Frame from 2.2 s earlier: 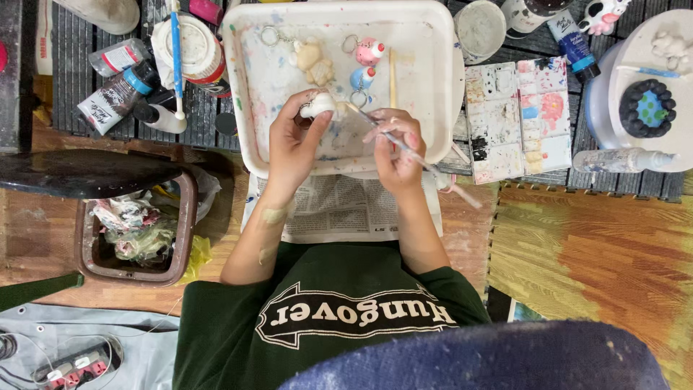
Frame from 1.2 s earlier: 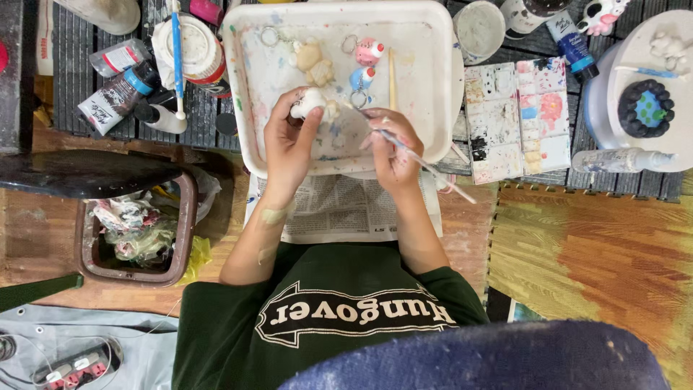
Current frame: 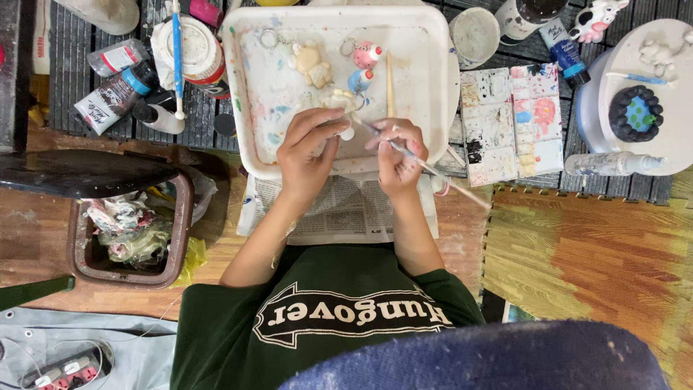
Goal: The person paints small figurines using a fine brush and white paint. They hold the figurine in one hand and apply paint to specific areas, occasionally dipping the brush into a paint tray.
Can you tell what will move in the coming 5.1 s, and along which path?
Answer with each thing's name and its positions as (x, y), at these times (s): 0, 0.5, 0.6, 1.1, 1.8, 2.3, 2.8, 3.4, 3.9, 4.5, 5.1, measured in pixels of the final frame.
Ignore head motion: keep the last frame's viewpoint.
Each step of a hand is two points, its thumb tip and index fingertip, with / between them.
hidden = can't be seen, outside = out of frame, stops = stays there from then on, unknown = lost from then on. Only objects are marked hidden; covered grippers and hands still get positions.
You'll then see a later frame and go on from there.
white and cream animal figurine: (342, 115) (344, 114) (345, 114) (347, 117) (336, 118) (332, 113) (330, 113) (328, 115) (327, 115) (325, 114) (318, 110)
long fine paintbrush: (419, 161) (433, 145) (437, 134) (441, 123) (431, 130) (425, 142) (418, 145) (405, 152) (412, 137) (423, 138) (415, 138)
left hand: (338, 133)/(344, 123) (338, 137)/(346, 125) (337, 138)/(347, 126) (337, 139)/(347, 130) (326, 121)/(328, 105) (322, 117)/(324, 100) (321, 116)/(323, 102) (315, 114)/(319, 101) (317, 115)/(318, 100) (321, 118)/(319, 100) (323, 120)/(319, 98)
right hand: (386, 141)/(406, 132) (392, 127)/(396, 122) (401, 120)/(402, 116) (419, 115)/(417, 111) (423, 117)/(416, 109) (401, 129)/(401, 126) (389, 130)/(392, 125) (375, 137)/(378, 137) (395, 128)/(397, 124) (393, 126)/(396, 121) (385, 125)/(386, 119)

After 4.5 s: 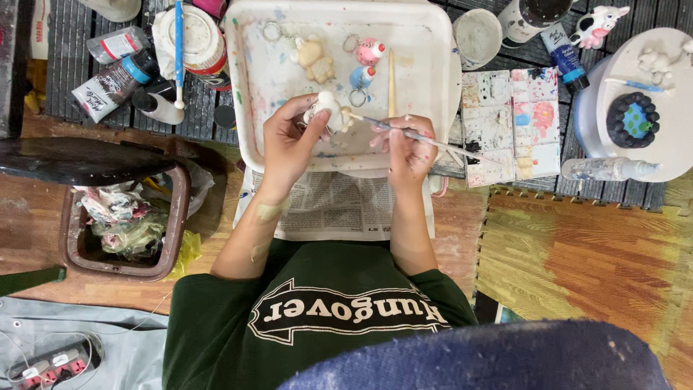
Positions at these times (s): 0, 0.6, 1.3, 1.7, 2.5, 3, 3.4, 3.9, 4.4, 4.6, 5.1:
white and cream animal figurine: (330, 112) (323, 108) (324, 109) (326, 115) (348, 126) (349, 130) (347, 130) (346, 129) (345, 131) (343, 130) (332, 76)
long fine paintbrush: (427, 140) (419, 139) (426, 136) (415, 144) (440, 136) (444, 126) (448, 131) (442, 129) (436, 133) (444, 135) (450, 117)
left hand: (326, 116)/(324, 98) (328, 118)/(324, 96) (309, 105)/(317, 88) (310, 108)/(323, 95) (329, 146)/(341, 133) (328, 158)/(343, 145) (327, 155)/(342, 144) (328, 154)/(340, 143) (329, 154)/(337, 144) (330, 149)/(332, 136) (317, 77)/(319, 63)
right hand: (397, 126)/(400, 122) (389, 126)/(391, 120) (405, 126)/(406, 120) (385, 134)/(387, 127) (428, 129)/(425, 125) (420, 120)/(415, 119) (430, 121)/(421, 124) (414, 122)/(408, 121) (421, 122)/(414, 125) (432, 122)/(427, 116) (446, 109)/(448, 102)

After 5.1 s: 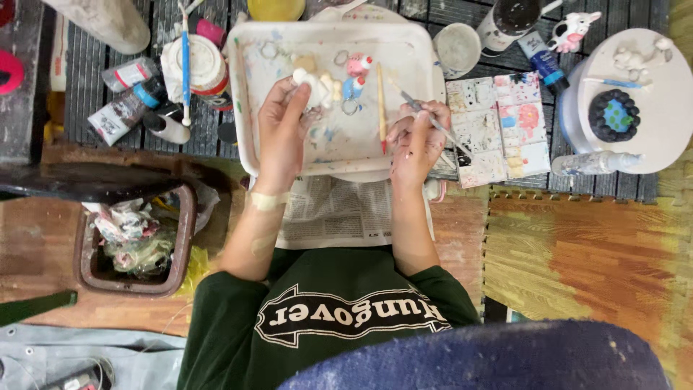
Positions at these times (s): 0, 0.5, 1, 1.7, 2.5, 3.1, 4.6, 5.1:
white and cream animal figurine: (317, 88) (398, 126) (403, 122) (385, 105) (327, 106) (332, 107) (332, 109) (314, 129)
long fine paintbrush: (431, 119) (602, 211) (566, 195) (545, 186) (428, 112) (435, 118) (433, 121) (438, 100)
left hand: (303, 90)/(305, 77) (387, 130)/(391, 117) (394, 125)/(397, 115) (379, 116)/(384, 102) (332, 122)/(317, 111) (337, 125)/(322, 112) (337, 125)/(322, 114) (309, 132)/(300, 115)
right hand: (426, 113)/(427, 106) (586, 180)/(583, 177) (548, 177)/(546, 179) (523, 167)/(526, 168) (400, 103)/(402, 99) (410, 105)/(409, 100) (419, 111)/(418, 109) (429, 109)/(428, 102)

